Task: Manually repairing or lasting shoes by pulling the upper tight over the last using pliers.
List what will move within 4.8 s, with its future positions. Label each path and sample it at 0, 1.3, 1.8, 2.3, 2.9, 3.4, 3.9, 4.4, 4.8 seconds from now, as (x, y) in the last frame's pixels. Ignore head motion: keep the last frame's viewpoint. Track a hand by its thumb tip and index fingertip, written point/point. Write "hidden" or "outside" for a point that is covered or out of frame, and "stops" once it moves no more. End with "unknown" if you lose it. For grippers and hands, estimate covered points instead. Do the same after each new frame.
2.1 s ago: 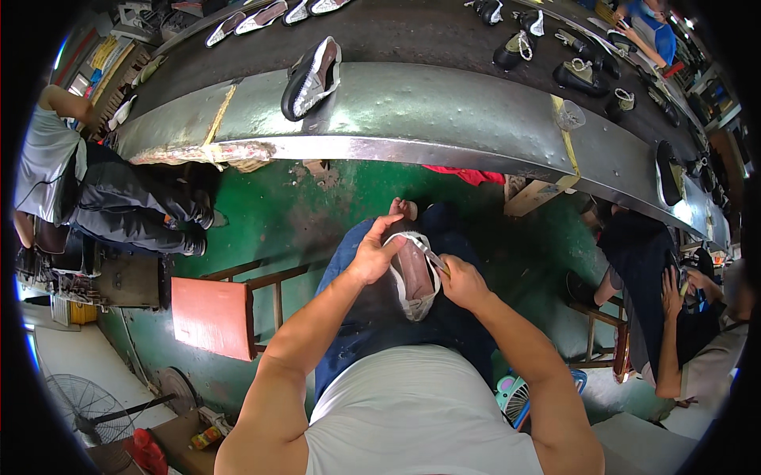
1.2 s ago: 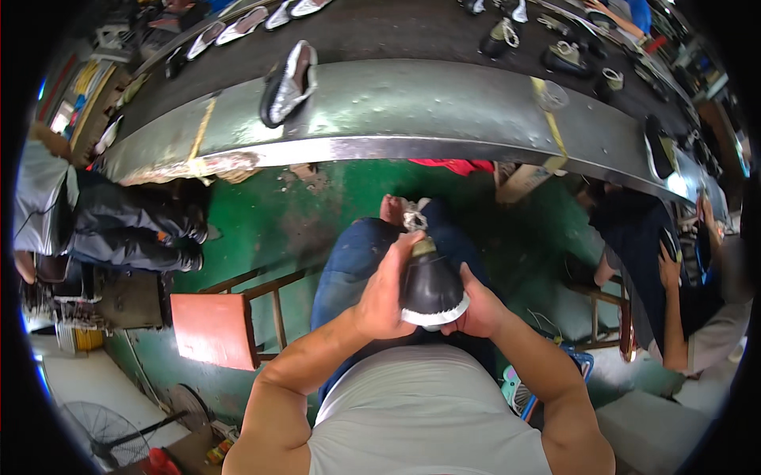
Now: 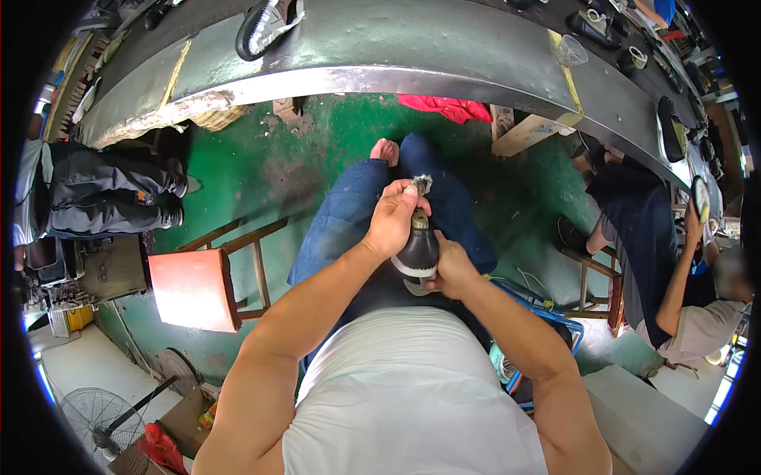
black shoe on a last with white edging: (417, 246) (418, 174) (417, 207) (423, 223) (424, 222) (431, 219) (435, 216) (426, 227) (427, 226)
metal lasting pliers: (422, 289) (422, 289) (478, 279) (456, 259) (436, 261) (456, 227) (482, 227) (465, 224) (441, 254)
left hand: (412, 185)/(426, 210) (413, 207)/(404, 153) (404, 177)/(396, 193) (406, 251)/(412, 212) (385, 218)/(392, 212) (408, 230)/(406, 203) (421, 244)/(436, 216) (406, 248)/(386, 219) (406, 268)/(393, 214)
right hand: (439, 227)/(420, 240) (416, 208)/(435, 149) (489, 301)/(481, 277) (464, 275)/(458, 248) (450, 278)/(447, 259) (478, 247)/(472, 221) (480, 256)/(480, 250) (458, 249)/(461, 243) (446, 272)/(454, 268)

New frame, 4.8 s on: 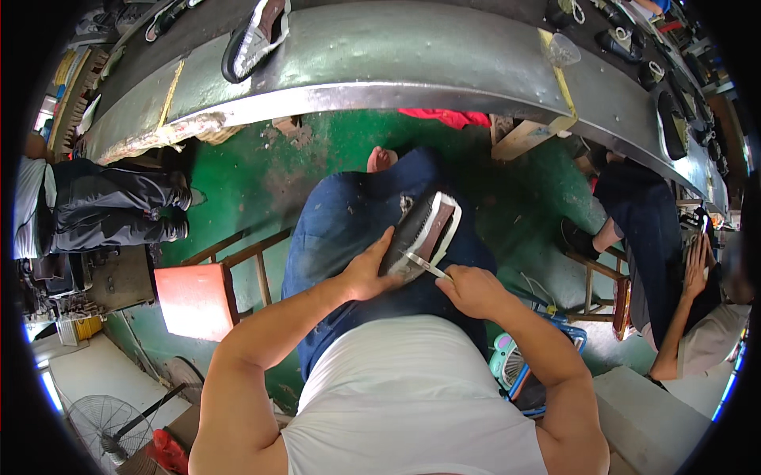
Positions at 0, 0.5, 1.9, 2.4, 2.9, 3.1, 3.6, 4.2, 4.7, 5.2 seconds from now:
black shoe on a last with white edging: (422, 237) (418, 211) (416, 233) (416, 235) (417, 237) (418, 238) (415, 239) (409, 230) (348, 44) (382, 9)
metal lasting pliers: (430, 268) (487, 256) (437, 246) (431, 250) (441, 213) (438, 213) (436, 246) (479, 174) (501, 45) (503, 38)
left hand: (401, 280)/(388, 227) (425, 220)/(415, 169) (408, 234)/(400, 207) (407, 237)/(404, 204) (414, 240)/(424, 215) (415, 246)/(425, 217) (408, 269)/(393, 219) (422, 208)/(410, 202) (322, 14)/(342, 32) (401, 0)/outside
right hand: (441, 283)/(450, 278) (477, 275)/(473, 269) (445, 267)/(450, 253) (425, 271)/(422, 268) (446, 225)/(459, 238) (444, 228)/(456, 245) (440, 261)/(454, 261) (483, 204)/(492, 189) (509, 65)/(522, 54) (504, 64)/(517, 52)

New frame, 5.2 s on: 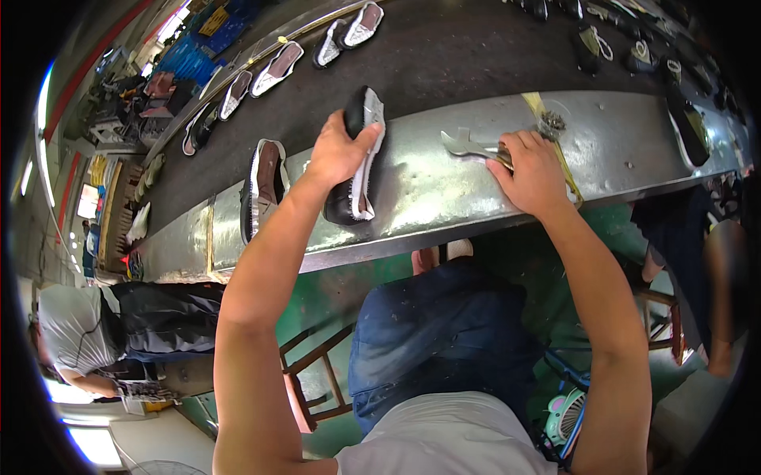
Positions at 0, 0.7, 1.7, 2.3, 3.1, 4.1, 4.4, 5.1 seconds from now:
black shoe on a last with white edging: (357, 157) (373, 158) (351, 84) (350, 111) stops
black shoe on a last with white edging: (263, 188) (263, 188) (263, 188) (248, 216) (426, 350) (434, 346) (434, 344) (440, 370)
metal lasting pliers: (479, 148) (479, 148) (477, 149) (481, 144) (487, 281) (459, 339) (450, 329) (465, 337)
left hand: (376, 127)/(336, 118) (354, 198)/(327, 147) (323, 110)/(327, 103) (235, 178)/(242, 167) (409, 329)/(407, 303) (418, 319)/(420, 295) (417, 316)/(418, 294) (439, 400)/(418, 362)
right hand: (495, 162)/(505, 141) (493, 159)/(505, 141) (492, 163)/(504, 144) (494, 158)/(506, 137) (494, 310)/(500, 294) (454, 354)/(460, 357) (452, 343)/(460, 337) (449, 365)/(450, 352)

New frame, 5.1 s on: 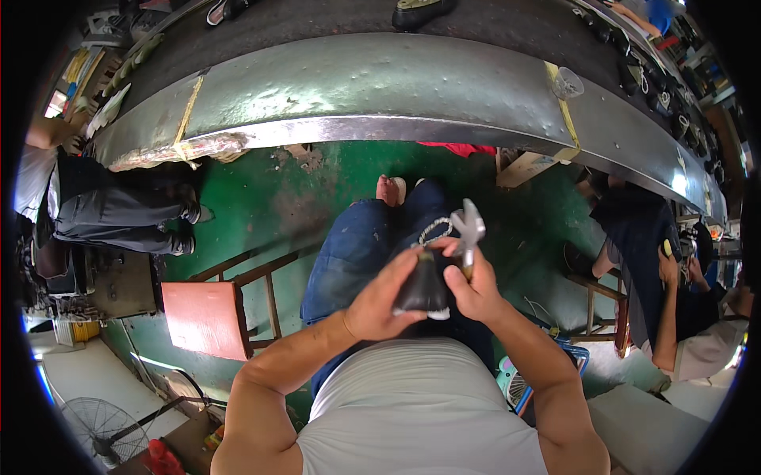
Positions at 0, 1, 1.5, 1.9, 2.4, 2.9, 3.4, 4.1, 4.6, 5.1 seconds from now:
black shoe on a last with white edging: (423, 283) (417, 264) (428, 263) (430, 262) (428, 265) (430, 257) (435, 259) (433, 261) (431, 255) (426, 239)
metal lasting pliers: (468, 237) (458, 225) (453, 301) (466, 291) (435, 280) (450, 276) (459, 265) (450, 263) (441, 288) (481, 282)
left hand: (422, 315)/(417, 256) (412, 300)/(397, 247) (411, 266)/(423, 258) (418, 292)/(405, 250) (397, 251)/(412, 253) (399, 248)/(405, 245) (423, 270)/(431, 243) (411, 278)/(397, 254) (414, 302)/(400, 252) (444, 205)/(432, 182)
right hand: (447, 267)/(448, 253) (455, 241)/(444, 242) (436, 281)/(444, 270) (474, 310)/(471, 288) (464, 300)/(465, 288) (460, 294)/(463, 272) (474, 281)/(480, 274) (454, 280)/(461, 282) (447, 303)/(454, 295) (470, 305)/(470, 295)

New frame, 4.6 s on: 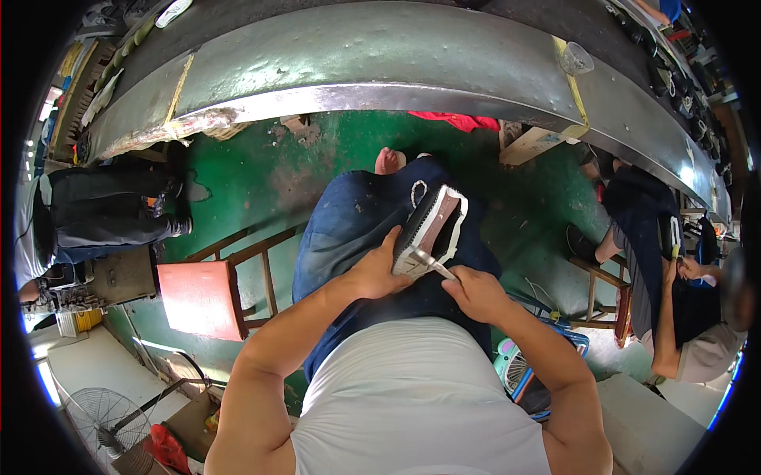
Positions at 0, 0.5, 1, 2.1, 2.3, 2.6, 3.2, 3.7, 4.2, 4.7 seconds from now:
black shoe on a last with white edging: (429, 232) (428, 214) (430, 237) (431, 235) (434, 235) (432, 235) (430, 236) (434, 239) (440, 232) (432, 235)
metal lasting pliers: (439, 267) (481, 262) (459, 254) (452, 253) (454, 257) (477, 231) (474, 236) (456, 275) (457, 290) (458, 240)
left hand: (410, 282)/(396, 228) (442, 180)/(429, 155) (408, 204)/(416, 205) (429, 218)/(420, 204) (435, 218)/(427, 205) (434, 217)/(420, 207) (439, 224)/(427, 215) (442, 229)/(429, 214) (435, 245)/(410, 205) (419, 269)/(401, 218)
right hand: (445, 284)/(452, 275) (469, 286)/(470, 275) (466, 278)/(467, 246) (444, 266)/(447, 277) (454, 270)/(442, 281) (475, 255)/(473, 265) (475, 259)/(481, 267) (468, 291)/(475, 283) (467, 306)/(478, 299) (460, 269)/(469, 274)

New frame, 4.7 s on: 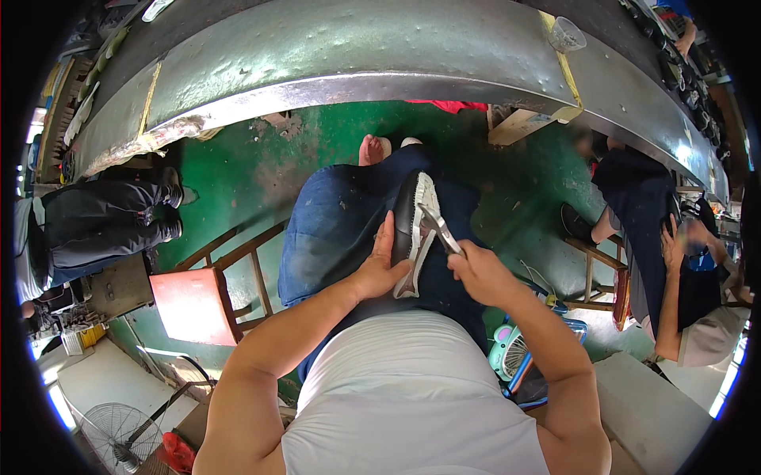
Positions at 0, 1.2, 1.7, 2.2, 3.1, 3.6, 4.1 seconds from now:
black shoe on a last with white edging: (414, 232) (396, 206) (375, 101) (375, 101) outside outside outside
metal lasting pliers: (444, 233) (462, 249) (439, 283) (452, 286) (452, 286) (452, 286) (457, 282)
left hand: (406, 263)/(383, 212) (392, 218)/(387, 182) (328, 94)/(400, 89) (336, 105)/(394, 102) (330, 50)/(305, 34) (335, 42)/(314, 31) (299, 244)/(284, 243)
right hand: (447, 263)/(457, 268) (467, 253)/(457, 265) (448, 295)/(460, 278) (438, 254)/(449, 212) outside (507, 88)/(528, 54) (479, 299)/(475, 277)

